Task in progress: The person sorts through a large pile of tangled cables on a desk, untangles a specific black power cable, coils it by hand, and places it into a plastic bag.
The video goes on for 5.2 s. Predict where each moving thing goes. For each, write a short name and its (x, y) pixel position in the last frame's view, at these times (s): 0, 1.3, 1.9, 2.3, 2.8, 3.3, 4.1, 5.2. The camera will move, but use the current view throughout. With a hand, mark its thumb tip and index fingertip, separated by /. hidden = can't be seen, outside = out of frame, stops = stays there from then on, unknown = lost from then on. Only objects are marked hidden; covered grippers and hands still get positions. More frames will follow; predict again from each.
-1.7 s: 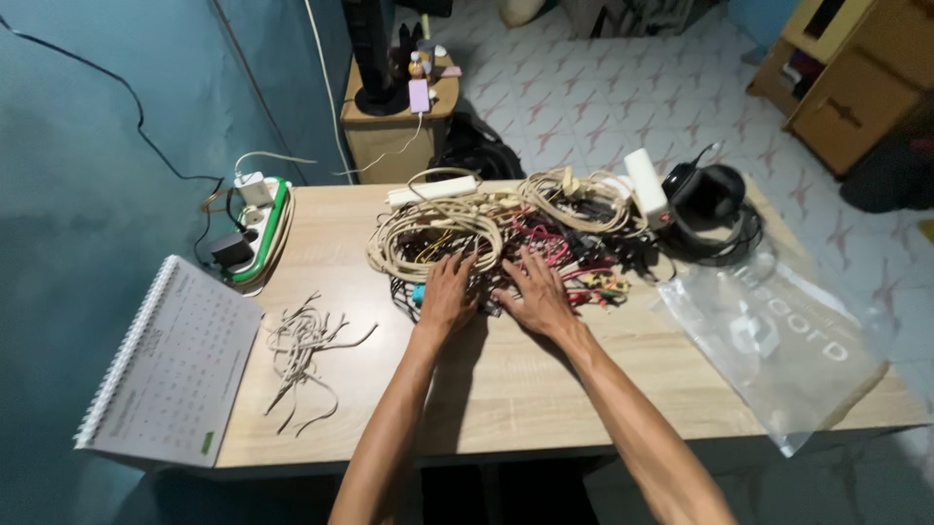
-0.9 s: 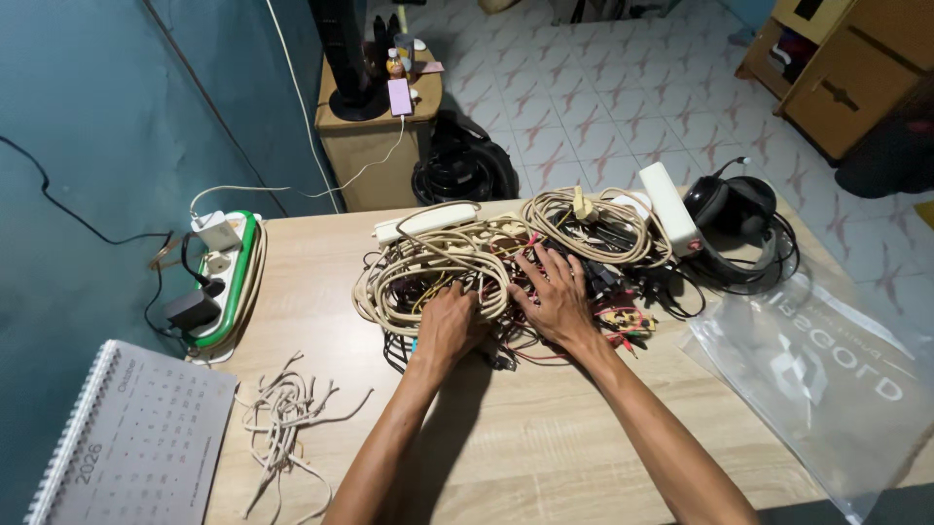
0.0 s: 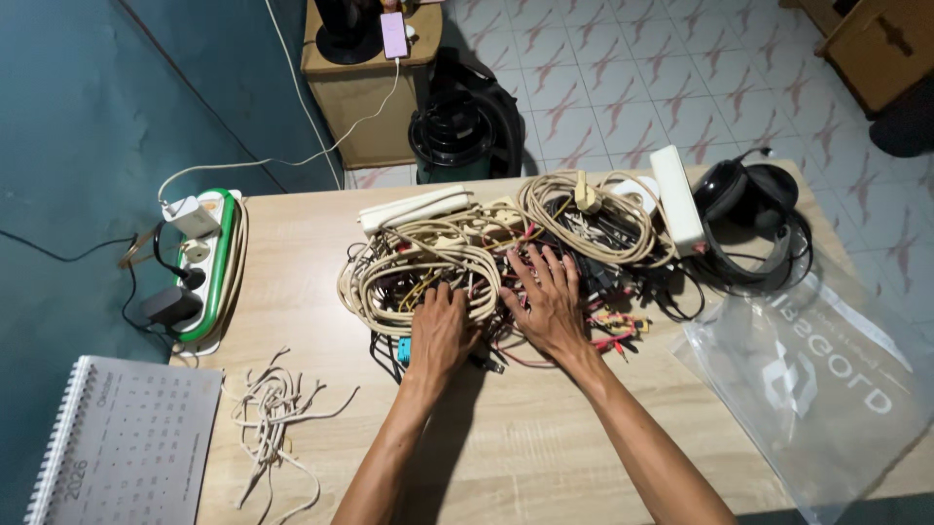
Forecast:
red test lead cable: (584, 314) (584, 314) (555, 370) (543, 331) (595, 333) (577, 288) (580, 353) (593, 317)
left hand: (479, 329)/(461, 300) (481, 339)/(467, 308) (478, 402)/(467, 372) (525, 344)/(512, 296) (565, 341)/(563, 335) (517, 292)/(522, 297) (550, 356)/(550, 343) (488, 308)/(495, 306)
right hand: (503, 291)/(512, 250) (504, 323)/(514, 278) (556, 372)/(566, 372) (551, 319)/(543, 304) (648, 282)/(620, 284) (653, 237)/(633, 240) (600, 377)/(590, 356) (660, 331)/(669, 322)

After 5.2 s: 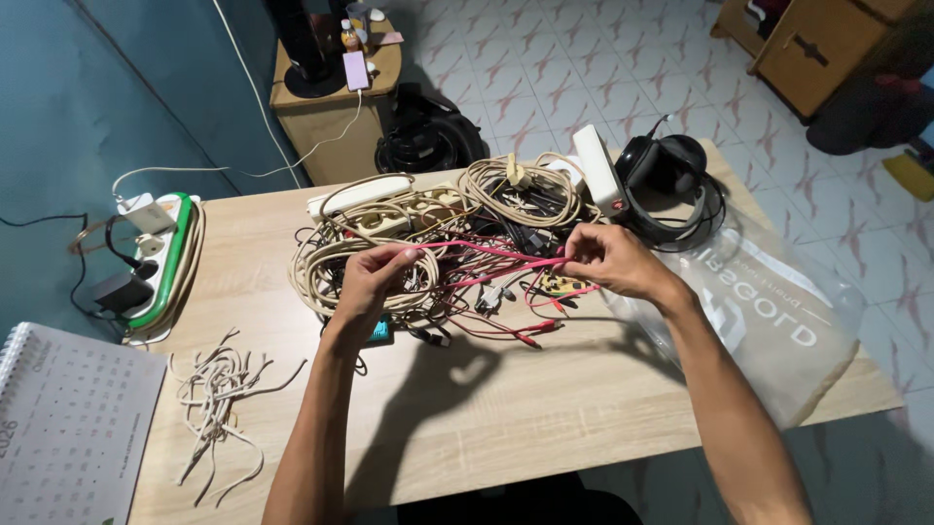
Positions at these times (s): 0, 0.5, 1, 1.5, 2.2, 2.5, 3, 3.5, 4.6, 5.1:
black power cable: (531, 236) (531, 236) (531, 236) (531, 236) (531, 236) (531, 236) (531, 236) hidden (525, 195) (510, 153)
red test lead cable: (504, 258) (495, 238) (483, 283) (494, 280) (475, 284) (471, 278) (510, 285) stops
clear plastic zip bag: (759, 318) (759, 318) (737, 323) (744, 307) (730, 291) stops
coiled beige cord with plug: (520, 191) (520, 191) (520, 191) (520, 191) (520, 191) (518, 189) (511, 185) (466, 205) (461, 231) (462, 231)
left hand: (412, 254)/(421, 255) (379, 211)/(398, 213) (423, 284)/(429, 286) (439, 265)/(449, 268) (387, 267)/(385, 250) (379, 284)/(381, 266) (462, 259)/(460, 231) (461, 228)/(458, 202) (441, 272)/(452, 254) (453, 259)/(449, 225)
right hand: (564, 269)/(571, 261) (559, 232)/(556, 219) (626, 308)/(642, 276) (646, 289)/(669, 262) (543, 238)/(544, 220) (557, 201)/(540, 184) (516, 212)/(525, 205) (503, 217)/(483, 206) (539, 220)/(536, 217) (583, 160)/(568, 156)

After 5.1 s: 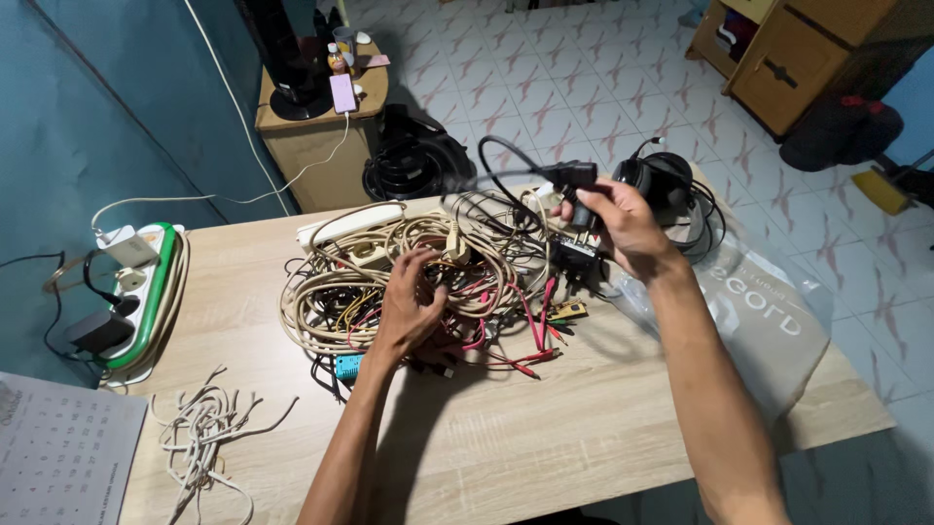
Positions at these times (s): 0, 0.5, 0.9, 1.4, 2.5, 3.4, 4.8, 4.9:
black power cable: (504, 182) (477, 273) (478, 254) (476, 264) (446, 215) (468, 252) (502, 303) (502, 303)
left hand: (447, 294)/(441, 258) (433, 289)/(435, 277) (407, 318)/(413, 288) (528, 279)/(526, 240) (377, 212)/(388, 200) (383, 279)/(370, 253) (392, 291)/(405, 296) (392, 292)/(405, 295)
right hand: (582, 191)/(566, 186) (592, 194)/(573, 194) (673, 210)/(671, 209) (600, 314)/(592, 309) (571, 285)/(545, 284) (602, 283)/(577, 274) (668, 293)/(663, 278) (651, 287)/(648, 274)

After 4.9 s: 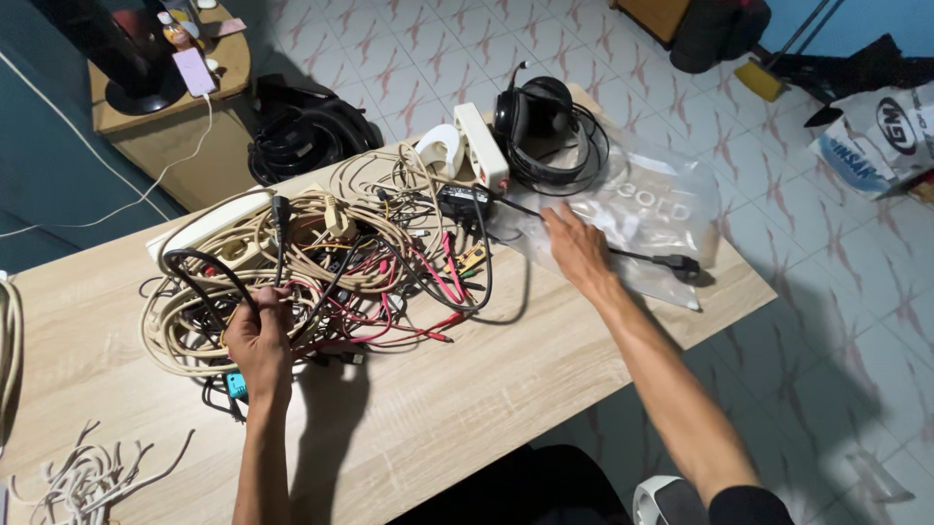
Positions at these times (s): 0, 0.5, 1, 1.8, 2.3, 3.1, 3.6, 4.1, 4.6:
black power cable: (401, 277) (382, 275) (426, 301) (402, 312) (385, 297) (370, 283) (391, 314) (408, 327) (401, 350)
clear plastic zip bag: (635, 219) (618, 202) (614, 227) stops
left hand: (267, 295)/(285, 295) (255, 293)/(281, 297) (203, 311)/(240, 308) (399, 313)/(442, 308) (400, 311)/(408, 293) (357, 292)/(359, 269) (392, 322)/(401, 309) (409, 319)/(385, 359) (387, 351)/(381, 379)
right hand: (548, 227)/(543, 214) (533, 217)/(526, 204) (629, 222)/(608, 208) (579, 255)/(547, 234) (547, 288)/(515, 278) (544, 359)/(506, 353) (542, 213)/(529, 208) (537, 254)/(587, 251) (630, 202)/(677, 219)

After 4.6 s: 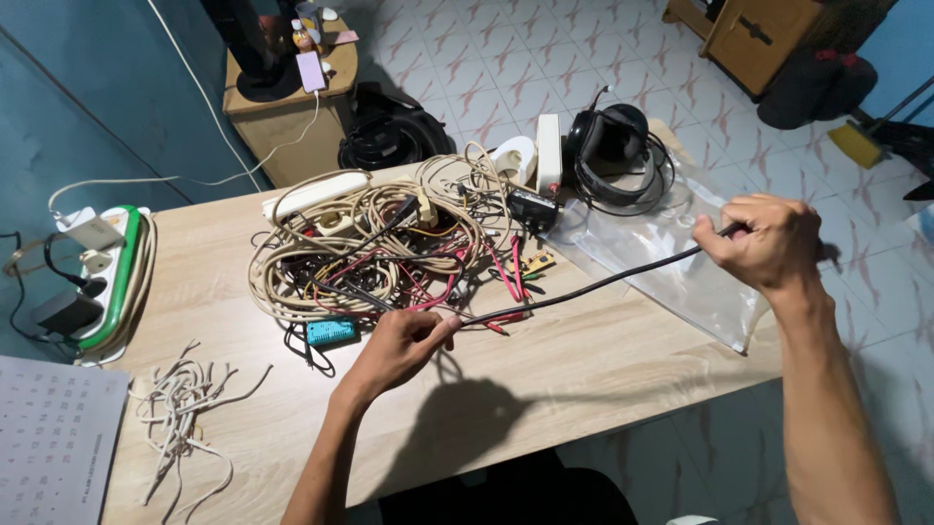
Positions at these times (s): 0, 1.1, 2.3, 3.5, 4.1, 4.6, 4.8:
black power cable: (467, 321) (541, 360) (526, 368) (527, 370) (518, 351) (520, 355) (504, 351)
left hand: (456, 319)/(444, 345) (505, 374)/(535, 352) (503, 376)/(511, 366) (498, 403)/(519, 366) (441, 380)/(452, 317) (434, 418)/(435, 334) (424, 424)/(417, 342)
right hand: (702, 218)/(746, 239) (747, 294)/(761, 293) (739, 320)/(757, 314) (545, 375)/(544, 352) (614, 347)/(620, 342) (489, 346)/(488, 318) (455, 308)/(443, 273)

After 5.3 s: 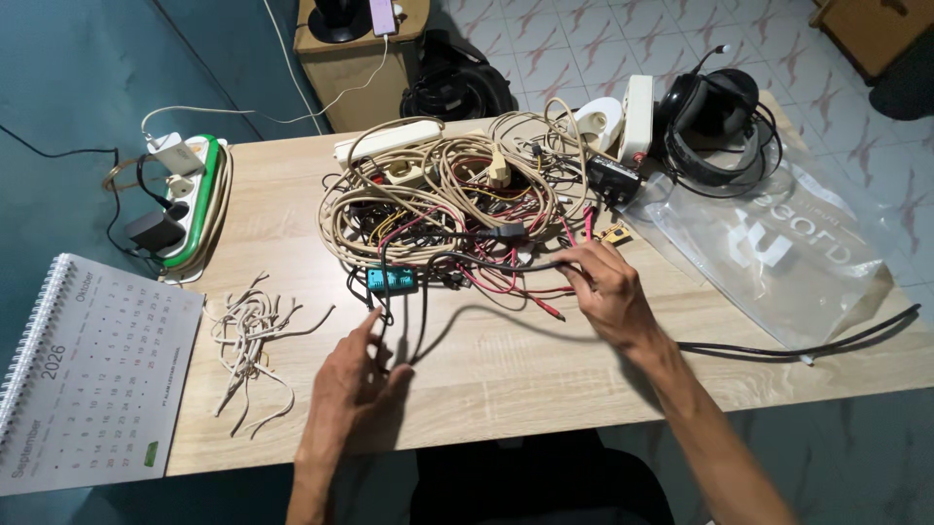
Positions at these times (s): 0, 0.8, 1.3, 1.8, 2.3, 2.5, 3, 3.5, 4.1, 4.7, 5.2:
black power cable: (504, 270) (504, 344) (515, 340) (526, 359) (548, 358) (545, 351) (531, 326) (493, 324) (491, 331) (492, 335) (480, 307)
left hand: (408, 370)/(378, 306) (294, 308)/(293, 302) (270, 281)/(303, 264) (258, 258)/(283, 244) (305, 259)/(322, 250) (300, 262)/(318, 252) (282, 244)/(308, 234) (274, 250)/(310, 233) (297, 272)/(299, 304) (355, 299)/(340, 316) (366, 321)/(369, 345)
right hand: (564, 268)/(555, 259) (565, 348)/(547, 331) (558, 347)/(559, 326) (560, 366)/(565, 363) (586, 350)/(588, 361) (593, 333)/(606, 356) (561, 335)/(561, 323) (427, 276)/(432, 250) (525, 237)/(550, 268) (534, 267)/(573, 271) (567, 234)/(578, 245)

